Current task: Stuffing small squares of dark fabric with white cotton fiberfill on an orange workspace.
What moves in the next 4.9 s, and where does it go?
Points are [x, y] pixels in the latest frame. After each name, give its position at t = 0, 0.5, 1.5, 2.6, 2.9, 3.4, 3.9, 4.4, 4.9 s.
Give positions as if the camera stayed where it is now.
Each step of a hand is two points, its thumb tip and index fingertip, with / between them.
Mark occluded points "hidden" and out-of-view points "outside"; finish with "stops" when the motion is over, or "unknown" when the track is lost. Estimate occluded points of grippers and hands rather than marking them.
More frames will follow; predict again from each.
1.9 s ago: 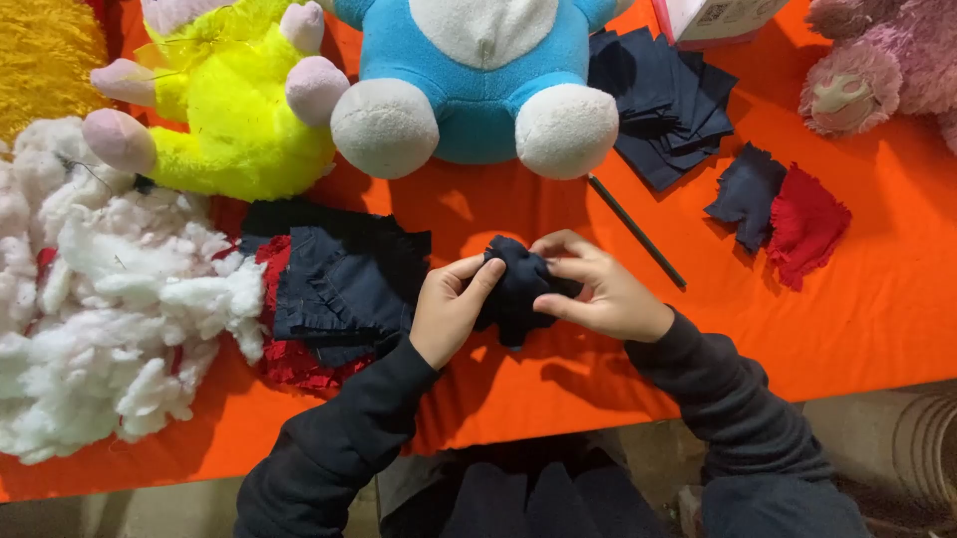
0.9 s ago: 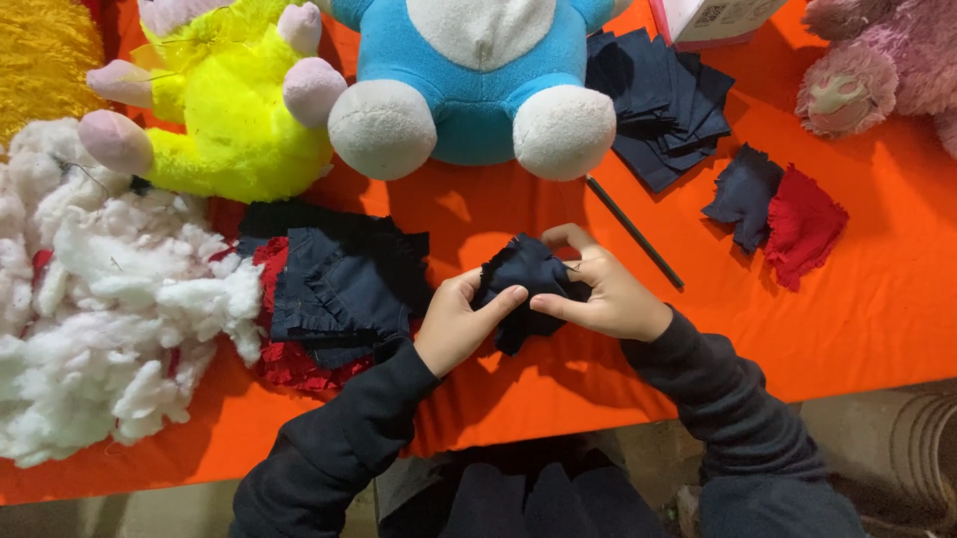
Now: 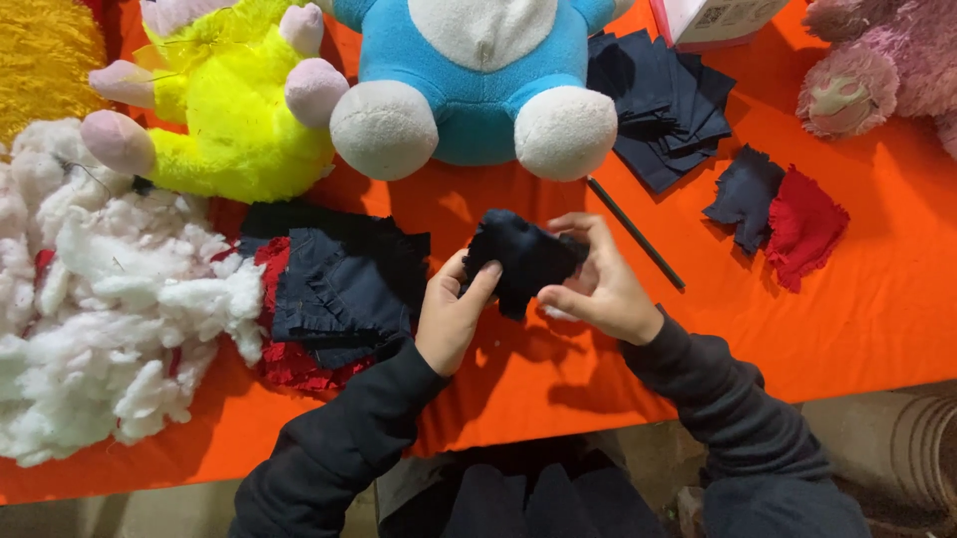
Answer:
dark navy fabric pouch: [522, 260] [533, 270] [523, 285] [524, 272] [505, 251] [499, 257] [514, 263] [509, 255] [515, 251]
small tuft of white fiberfill: [559, 311] [559, 311] [559, 311] [559, 311] [559, 311] [569, 293] [592, 244] [610, 245] [595, 226]
left hand: [502, 261]/[510, 254] [521, 270]/[518, 264] [523, 288]/[515, 276] [524, 280]/[518, 267] [505, 258]/[501, 258] [499, 257]/[495, 257] [501, 267]/[476, 228] [530, 288]/[471, 212] [515, 288]/[472, 213]
right hand: [536, 293]/[555, 218] [531, 277]/[535, 269] [538, 276]/[537, 278] [534, 272]/[537, 269] [581, 241]/[550, 229] [578, 266]/[571, 254] [592, 239]/[590, 208] [606, 275]/[597, 214] [592, 233]/[626, 204]

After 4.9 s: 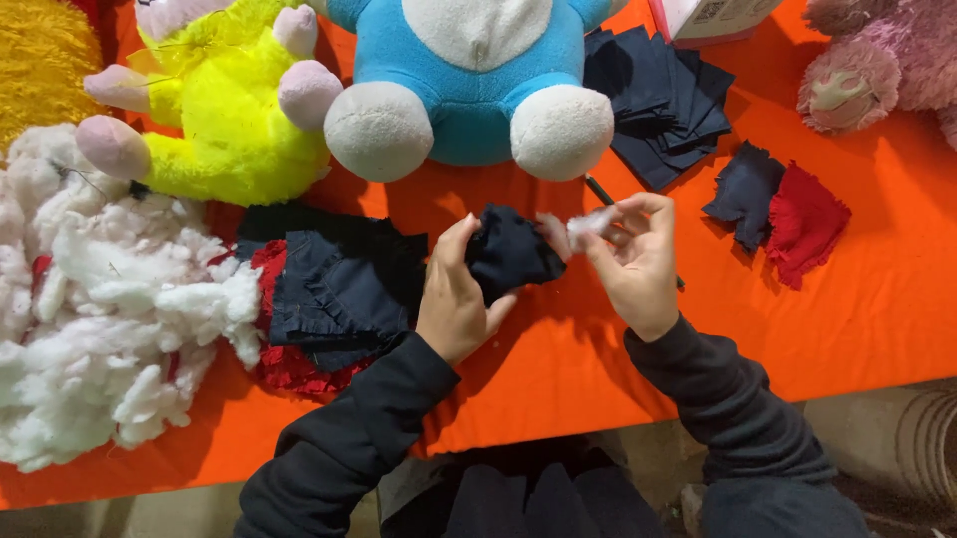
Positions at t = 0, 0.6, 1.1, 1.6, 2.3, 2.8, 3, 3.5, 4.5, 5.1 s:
dark navy fabric pouch: [511, 253] [511, 271] [506, 284] [506, 279] [504, 282] [501, 264] [501, 267] [508, 253] stops
small tuft of white fiberfill: [589, 227] [559, 245] [563, 279] [548, 274] [535, 286] [552, 269] [550, 279] [545, 268] [538, 283] [552, 271]
left hand: [512, 289]/[467, 216] [540, 297]/[476, 218] [523, 281]/[484, 244] [511, 272]/[492, 248] [503, 266]/[501, 252] [502, 272]/[478, 226] [503, 268]/[480, 235] [530, 292]/[484, 238] [516, 282]/[513, 292] [512, 279]/[515, 284]
right hand: [588, 233]/[622, 204] [558, 266]/[571, 225] [571, 273]/[568, 260] [550, 272]/[548, 269] [536, 292]/[520, 248] [564, 265]/[551, 251] [558, 278]/[544, 268] [552, 264]/[538, 254] [544, 280]/[537, 265] [554, 268]/[559, 258]

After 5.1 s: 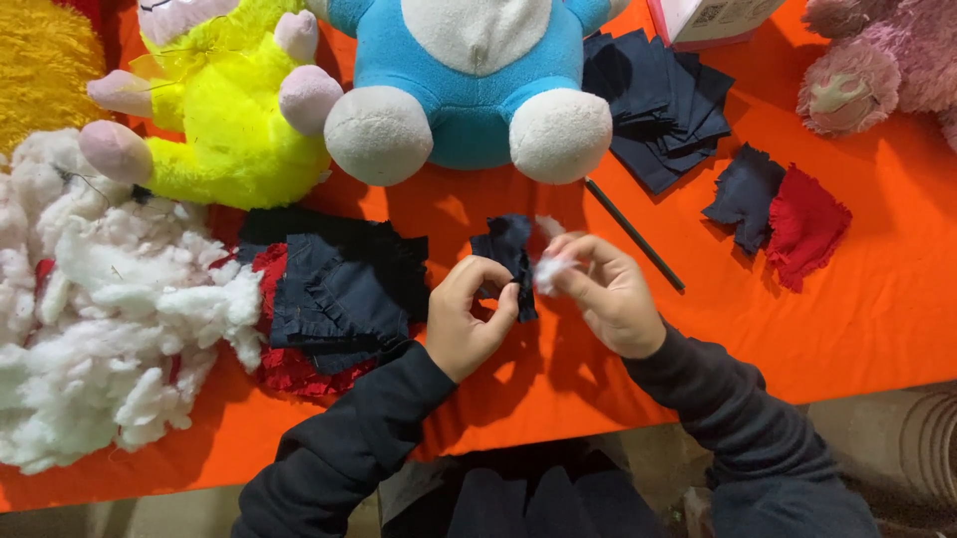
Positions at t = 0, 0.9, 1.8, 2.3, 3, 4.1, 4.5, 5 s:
dark navy fabric pouch: [507, 254] [511, 235] [521, 253] [535, 307] [509, 278] [516, 291] stops
small tuft of white fiberfill: [550, 273] [525, 283] [555, 274] [572, 286] [541, 263] hidden hidden hidden
left hand: [511, 282]/[514, 287] [513, 279]/[516, 267] [528, 300]/[532, 286] [535, 306]/[535, 279] [519, 284]/[500, 268] [523, 290]/[517, 292] [528, 288]/[524, 281] [529, 294]/[521, 283]
right hand: [553, 271]/[557, 261] [527, 282]/[531, 273] [545, 278]/[556, 275] [546, 294]/[531, 270] [538, 285]/[544, 269] [553, 301]/[565, 267] [544, 290]/[554, 272] [539, 304]/[536, 282]

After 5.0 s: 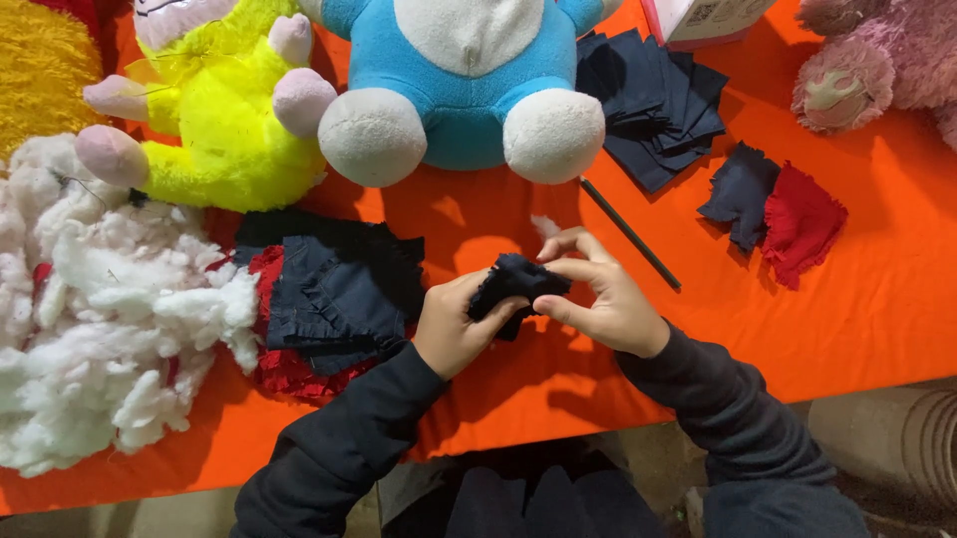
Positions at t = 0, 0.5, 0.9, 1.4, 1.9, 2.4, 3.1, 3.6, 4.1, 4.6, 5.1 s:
dark navy fabric pouch: [517, 287] [519, 289] [523, 299] [524, 309] [528, 304] [523, 292] [524, 299] [522, 280] [517, 294] [507, 289] [527, 266]
left hand: [524, 293]/[517, 283] [515, 288]/[508, 301] [515, 298]/[508, 317] [483, 276]/[497, 321] [508, 283]/[510, 308] [525, 293]/[525, 287] [531, 309]/[522, 296] [525, 288]/[512, 267] [516, 275]/[513, 269] [502, 252]/[510, 277] [527, 286]/[518, 280]
right hand: [535, 303]/[531, 282] [547, 277]/[543, 259] [527, 312]/[518, 297] [516, 336]/[530, 304] [521, 333]/[539, 292] [527, 318]/[554, 291] [532, 334]/[557, 312] [539, 272]/[531, 256] [535, 269]/[539, 289] [527, 277]/[523, 278] [528, 269]/[527, 252]

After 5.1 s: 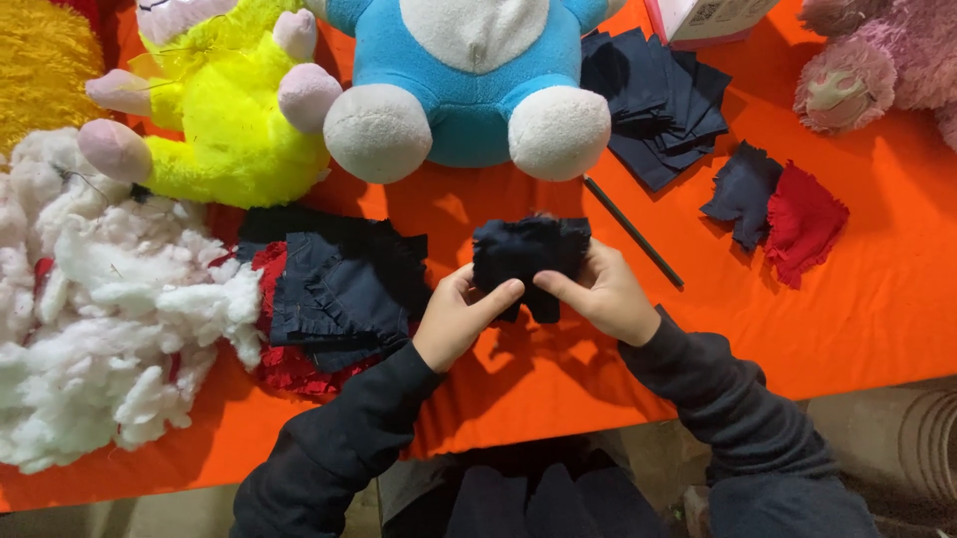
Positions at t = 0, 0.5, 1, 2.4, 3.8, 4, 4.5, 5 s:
dark navy fabric pouch: [531, 263] [536, 265] [533, 265] [515, 252] [525, 260] [527, 246] [530, 250] [535, 246]
right hand: [532, 266]/[530, 249] [545, 264]/[535, 246] [539, 280]/[538, 254] [533, 276]/[524, 263] [544, 283]/[528, 280] [545, 271]/[531, 256] [537, 274]/[522, 256] [540, 272]/[525, 251]

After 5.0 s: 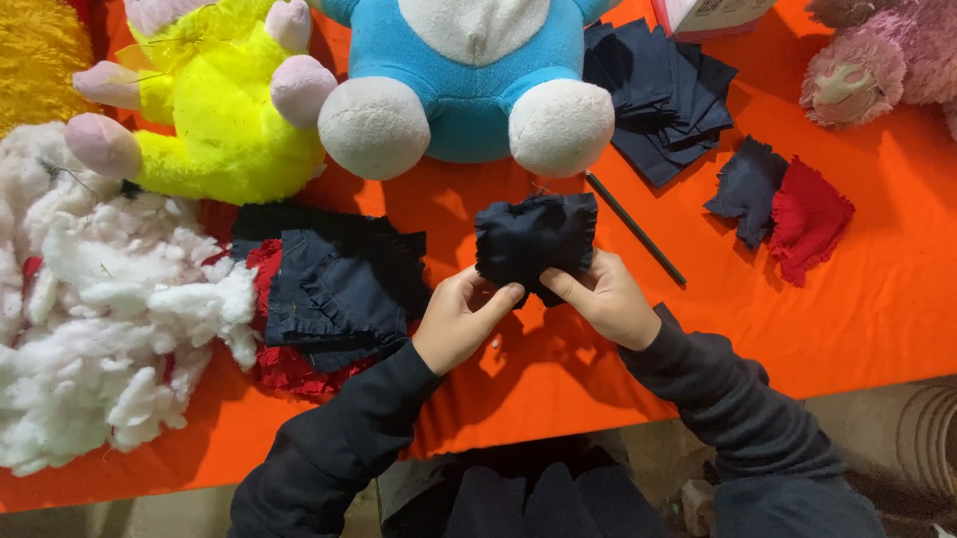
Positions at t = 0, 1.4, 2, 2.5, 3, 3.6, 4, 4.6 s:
dark navy fabric pouch: [535, 244] [541, 259] [529, 252] [524, 251] [525, 263] [526, 290] [534, 312] [529, 304]
left hand: [524, 287]/[521, 282] [533, 298]/[530, 285] [525, 291]/[524, 287] [525, 295]/[530, 288] [509, 272]/[512, 269] [514, 278]/[511, 272] [525, 286]/[525, 287] [522, 292]/[520, 280]
right hand: [541, 271]/[526, 249] [538, 276]/[524, 259] [534, 284]/[523, 265] [534, 285]/[522, 265] [534, 300]/[526, 283] [531, 297]/[528, 266] [546, 269]/[551, 299] [532, 290]/[541, 292]

